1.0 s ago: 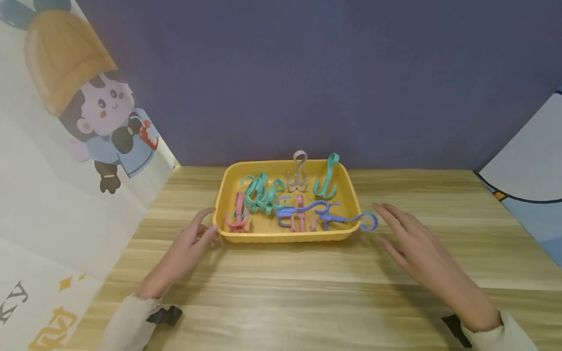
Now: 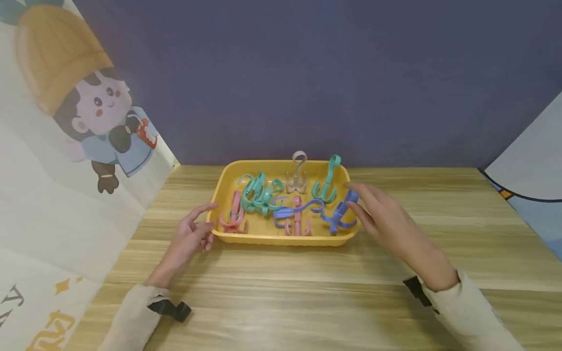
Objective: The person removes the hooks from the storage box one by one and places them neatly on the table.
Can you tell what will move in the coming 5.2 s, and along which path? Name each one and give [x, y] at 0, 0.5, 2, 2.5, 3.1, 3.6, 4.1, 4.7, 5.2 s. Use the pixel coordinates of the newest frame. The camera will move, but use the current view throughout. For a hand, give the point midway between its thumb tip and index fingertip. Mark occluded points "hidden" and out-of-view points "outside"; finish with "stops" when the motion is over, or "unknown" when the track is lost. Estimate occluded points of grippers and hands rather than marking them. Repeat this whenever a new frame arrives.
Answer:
blue plastic hook: [341, 213] [352, 177] [372, 173] [371, 168] stops
green plastic hook: [328, 181] [328, 181] [328, 181] [328, 181] [328, 181] [328, 181] [324, 196] [326, 205] [333, 206]
right hand: [350, 198] [363, 161] [383, 154] [380, 149] [344, 159] [342, 161] [336, 175] [337, 193] [344, 191]

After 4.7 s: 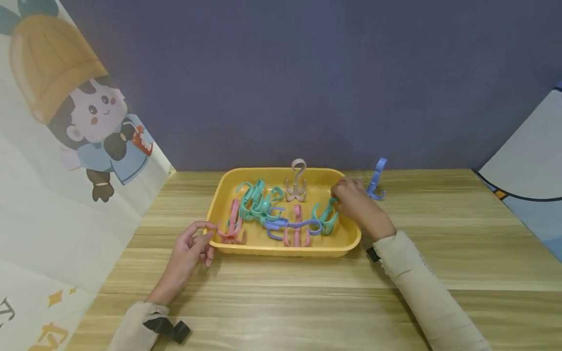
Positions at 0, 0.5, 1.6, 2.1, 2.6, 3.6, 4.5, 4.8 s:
green plastic hook: [328, 214] [336, 217] [335, 207] [329, 210] [333, 209] [377, 177] [402, 179] [400, 183]
right hand: [338, 201] [345, 199] [337, 189] [329, 191] [334, 194] [390, 158] [415, 161] [416, 164]

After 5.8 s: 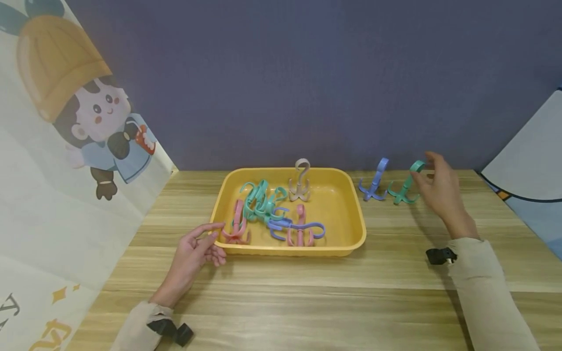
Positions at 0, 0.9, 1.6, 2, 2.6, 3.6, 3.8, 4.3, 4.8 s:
blue plastic hook: [292, 226] [292, 226] [292, 226] [292, 225] [296, 194] [317, 198] [320, 195] [316, 206] [331, 193]
right hand: [425, 160] [374, 166] [320, 226] [312, 231] [318, 207] [330, 190] [337, 185] [334, 191] [351, 177]

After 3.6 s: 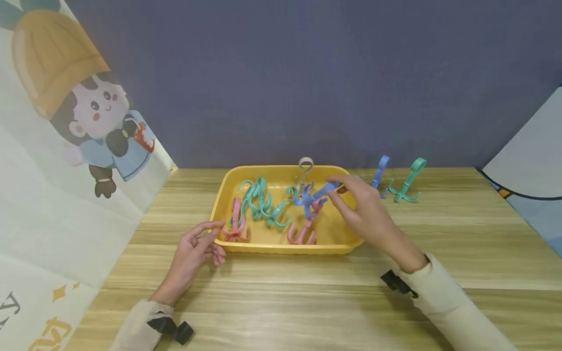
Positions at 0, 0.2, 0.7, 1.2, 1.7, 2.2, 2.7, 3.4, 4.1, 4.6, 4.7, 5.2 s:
blue plastic hook: [318, 195] [322, 192] [317, 203] [333, 190] [394, 165] [452, 155] [465, 164] [450, 178] [444, 183] stops
right hand: [331, 187] [338, 181] [335, 188] [352, 174] [416, 141] [480, 122] [489, 133] [468, 155] [464, 159] [462, 151] [460, 149] [445, 141]

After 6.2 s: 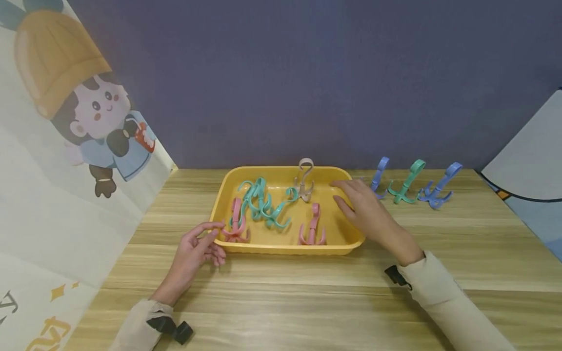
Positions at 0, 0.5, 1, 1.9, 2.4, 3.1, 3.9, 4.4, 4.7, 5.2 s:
pink plastic hook: [313, 225] [313, 225] [315, 227] [303, 231] [306, 228] [323, 218] [344, 200] [366, 200] [382, 187] [397, 189]
right hand: [335, 192] [318, 217] [325, 215] [322, 225] [325, 218] [332, 202] [352, 183] [373, 182] [394, 168] [404, 167]

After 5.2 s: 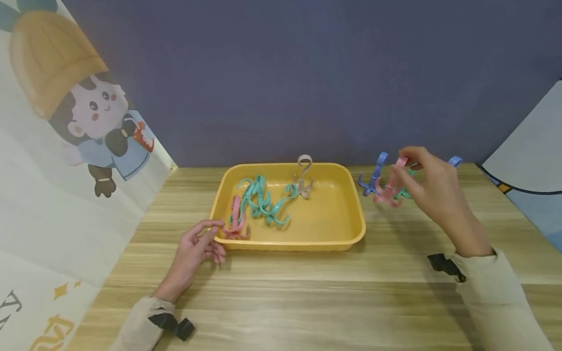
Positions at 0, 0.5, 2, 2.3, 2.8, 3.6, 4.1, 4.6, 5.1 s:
pink plastic hook: [393, 183] [384, 197] [374, 202] stops
right hand: [403, 162] [389, 175] [389, 177] [372, 175] [320, 164] [298, 190] [295, 193] [293, 196] [288, 195]

